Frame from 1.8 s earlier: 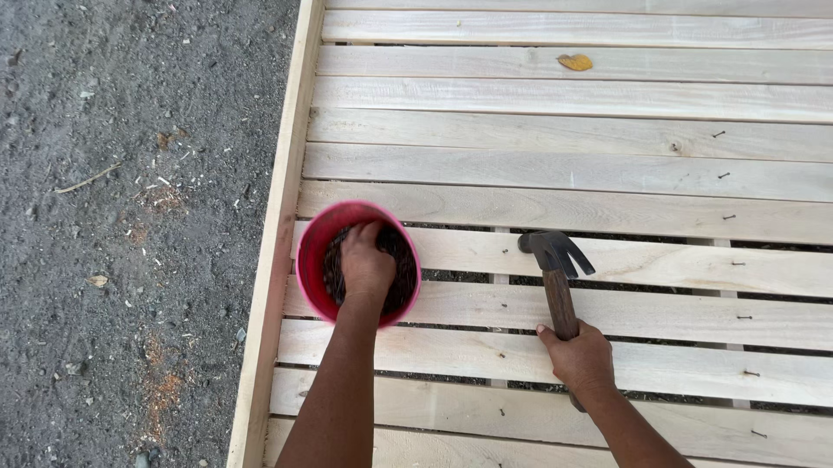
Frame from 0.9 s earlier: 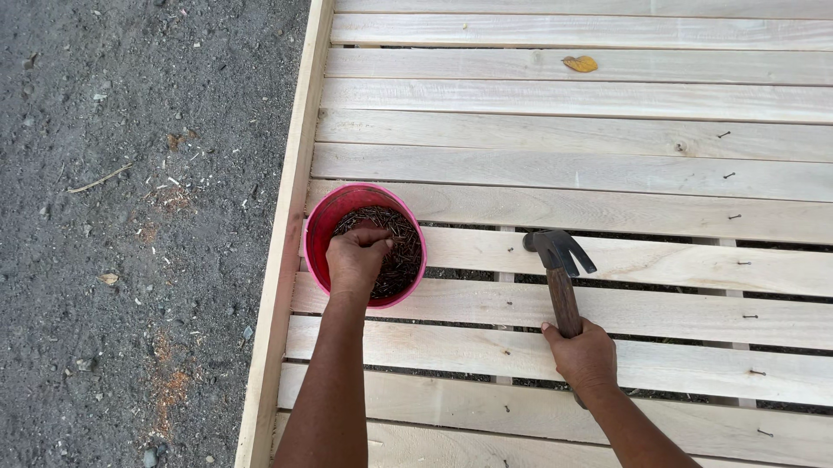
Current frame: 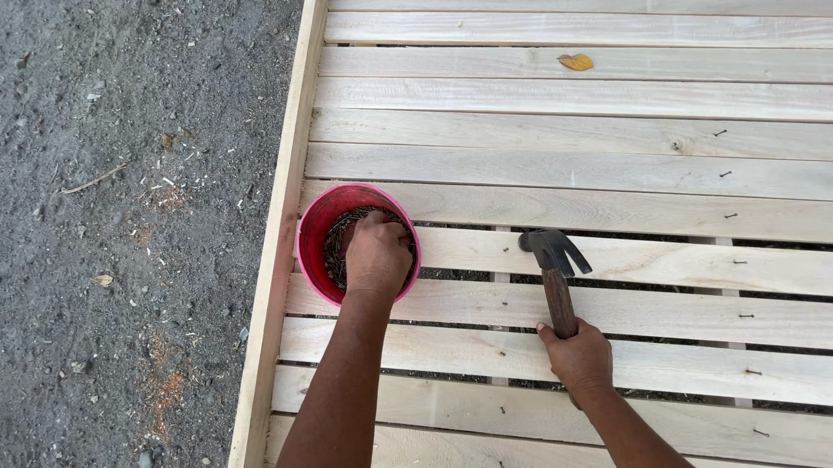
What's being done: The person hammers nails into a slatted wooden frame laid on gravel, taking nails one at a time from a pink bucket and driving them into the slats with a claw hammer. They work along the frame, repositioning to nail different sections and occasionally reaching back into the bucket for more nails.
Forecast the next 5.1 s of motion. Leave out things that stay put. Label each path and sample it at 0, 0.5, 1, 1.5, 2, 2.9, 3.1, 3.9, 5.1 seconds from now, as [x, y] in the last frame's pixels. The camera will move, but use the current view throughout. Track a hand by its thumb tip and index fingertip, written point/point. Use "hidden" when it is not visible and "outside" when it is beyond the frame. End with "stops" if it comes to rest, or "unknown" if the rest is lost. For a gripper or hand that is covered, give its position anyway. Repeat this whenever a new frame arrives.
claw hammer with wooden handle: [557, 289] [552, 293] [554, 290] [563, 270] [557, 276] [541, 266] [542, 262] [553, 273] [559, 256]
left hand: [401, 241]/[404, 237] [395, 228]/[400, 225] [371, 191]/[375, 190] [489, 211]/[492, 212] [494, 218]/[494, 218] [494, 230]/[494, 229] [496, 228]/[496, 227] [479, 233]/[483, 233] [385, 236]/[380, 230]
right hand: [538, 325]/[549, 346] [534, 333]/[545, 354] [536, 330]/[553, 344] [542, 307]/[558, 331] [537, 315]/[550, 337] [523, 306]/[540, 321] [526, 304]/[544, 320] [529, 295]/[539, 306] [537, 295]/[549, 311]

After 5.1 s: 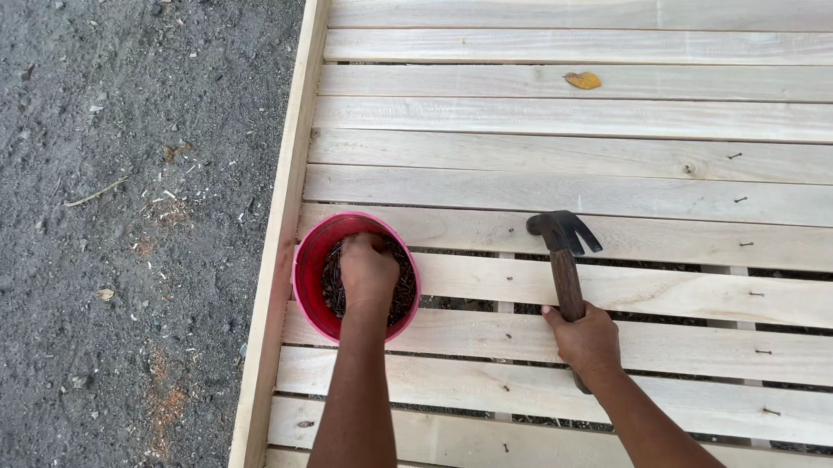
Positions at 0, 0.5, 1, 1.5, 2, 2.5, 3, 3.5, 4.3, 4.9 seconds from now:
claw hammer with wooden handle: [565, 270] [565, 265] [566, 265] [564, 266] [564, 265] [565, 265] [564, 265] [563, 266] [558, 244] [549, 266]
small dark nail: hidden hidden hidden hidden hidden hidden hidden hidden [460, 183] [504, 193]
left hand: [387, 249]/[382, 243] [395, 272]/[395, 265] [380, 255]/[383, 245] [388, 280]/[382, 249] [388, 269]/[385, 260] [395, 262]/[399, 260] [388, 257]/[391, 247] [382, 271]/[378, 250] [450, 197]/[455, 193] [491, 212]/[492, 211]
right hand: [542, 310]/[554, 326] [544, 305]/[557, 322] [544, 305]/[555, 322] [542, 305]/[553, 325] [542, 306]/[553, 323] [544, 306]/[554, 324] [542, 306]/[554, 323] [542, 307]/[553, 325] [540, 289]/[554, 307] [537, 308]/[549, 323]

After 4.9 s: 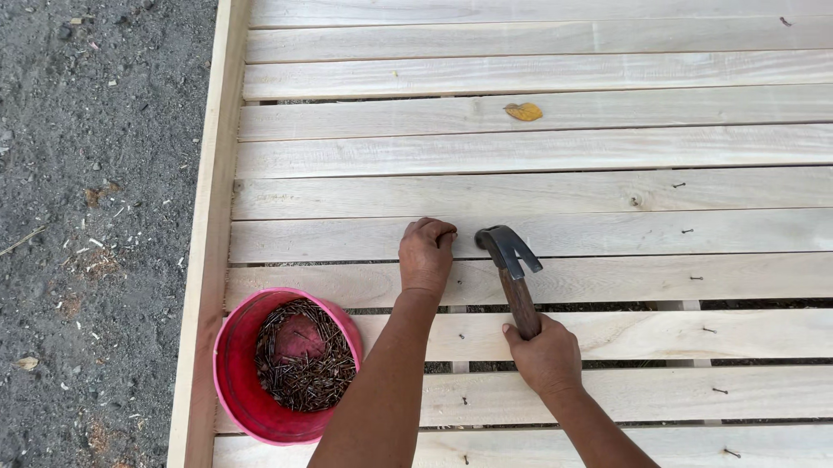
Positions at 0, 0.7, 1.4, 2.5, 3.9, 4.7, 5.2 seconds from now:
claw hammer with wooden handle: [514, 282] [514, 282] [509, 264] [501, 256] [533, 245] stops
left hand: [452, 232]/[453, 231] [453, 236]/[455, 234] [436, 243]/[441, 241] [438, 242]/[443, 237] [338, 323]/[338, 309] [341, 314]/[346, 302] [330, 328]/[332, 297]
right hand: [506, 327]/[518, 341] [499, 328]/[517, 349] [494, 307]/[511, 324] [496, 308]/[513, 322] [520, 291]/[536, 304] stops

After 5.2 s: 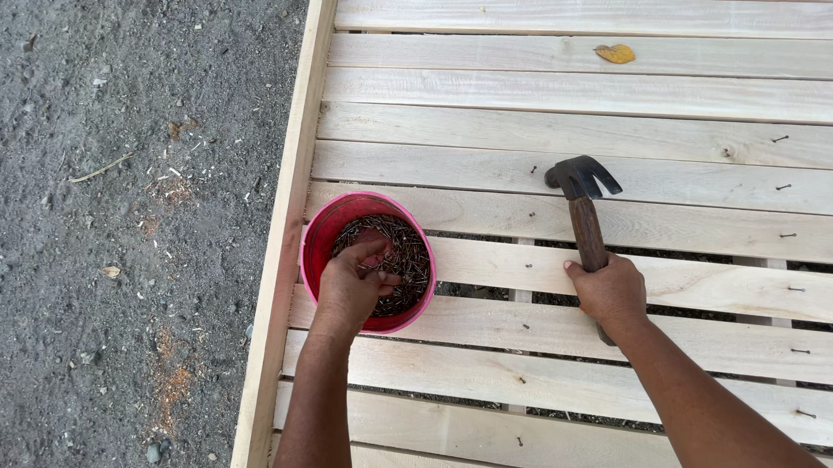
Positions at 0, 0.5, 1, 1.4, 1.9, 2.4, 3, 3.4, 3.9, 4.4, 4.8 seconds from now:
claw hammer with wooden handle: [586, 220] [580, 224] [577, 229] [567, 230] [560, 246] [560, 235] [565, 216] [566, 217] [544, 217] [568, 206] [585, 186]
small dark nail: hidden hidden [475, 157] [514, 124] [527, 133] stops
left hand: [379, 272]/[383, 245] [385, 264]/[384, 255] [444, 187]/[451, 184] [489, 159]/[492, 158] [496, 180]/[497, 177] [503, 180]/[505, 179] [486, 185]/[493, 179] [483, 185]/[492, 180] [481, 181]/[490, 177] [462, 178]/[468, 172] [372, 227]/[374, 223]
right hand: [567, 264]/[581, 281] [561, 270]/[575, 287] [555, 272]/[569, 291] [550, 272]/[562, 288] [544, 287]/[555, 305] [543, 278]/[558, 295] [541, 250]/[558, 272] [540, 248]/[554, 270] [532, 261]/[545, 276] [550, 248]/[562, 260] [565, 230]/[581, 247]

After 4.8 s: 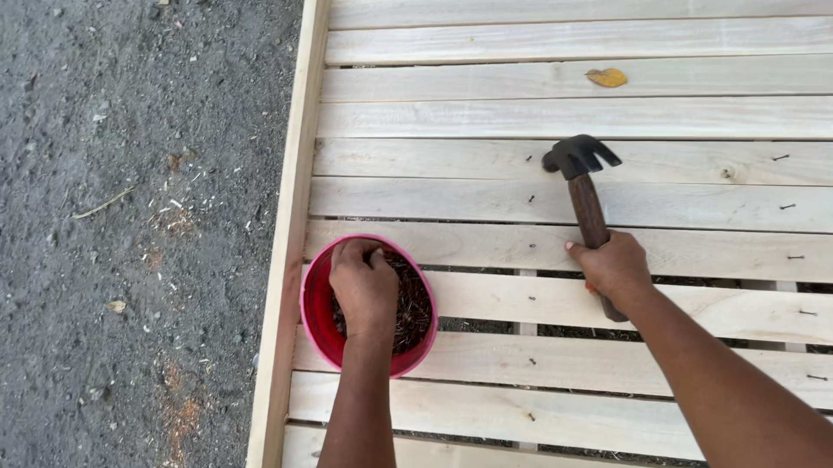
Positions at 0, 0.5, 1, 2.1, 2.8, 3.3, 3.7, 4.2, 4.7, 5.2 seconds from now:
claw hammer with wooden handle: [586, 199] [594, 185] [594, 181] [571, 229] [559, 249] [558, 255] [557, 238] [561, 184] [556, 189] [568, 191]
small dark nail: hidden hidden hidden [479, 144] [514, 117] [526, 118] stops
left hand: [374, 251]/[376, 246] [421, 278]/[420, 266] [398, 275]/[397, 271] [456, 172]/[461, 168] [493, 158]/[494, 156] [502, 162]/[506, 159] [503, 163]/[505, 161] [502, 163]/[505, 163] [478, 168]/[491, 148] [477, 170]/[488, 156]
right hand: [568, 244]/[585, 260] [575, 234]/[592, 250] [575, 233]/[594, 247] [554, 268]/[573, 274] [542, 291]/[556, 312] [543, 297]/[556, 320] [539, 283]/[557, 303] [540, 227]/[558, 247] [540, 232]/[559, 249] [534, 224]/[550, 248]

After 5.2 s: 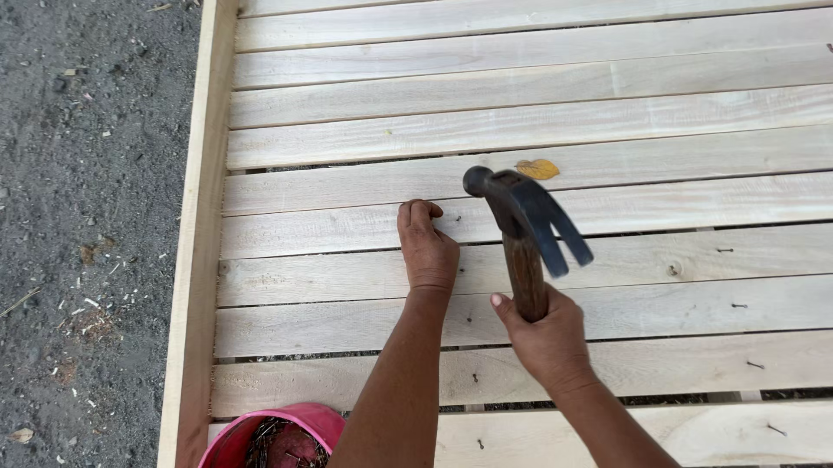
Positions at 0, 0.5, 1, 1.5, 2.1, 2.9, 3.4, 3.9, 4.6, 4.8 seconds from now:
claw hammer with wooden handle: [522, 254] [500, 244] [538, 278] [507, 327] [456, 408] [478, 417] [486, 426] [486, 436] outside outside
pink bucket of nails: [276, 446] [276, 446] [276, 446] [276, 446] outside outside outside stops
left hand: [428, 230]/[437, 215] [427, 226]/[436, 210] [436, 275]/[431, 222] [365, 340]/[369, 333] [403, 420]/[368, 384] [397, 403]/[397, 394] [402, 396]/[403, 391] [391, 387]/[387, 383] [389, 411]/[382, 395] [376, 429]/[368, 414]
right hand: [490, 291]/[510, 315] [490, 301]/[503, 312] [513, 327]/[529, 345] [490, 379]/[515, 399] [450, 461]/outside [468, 463]/outside outside outside outside outside

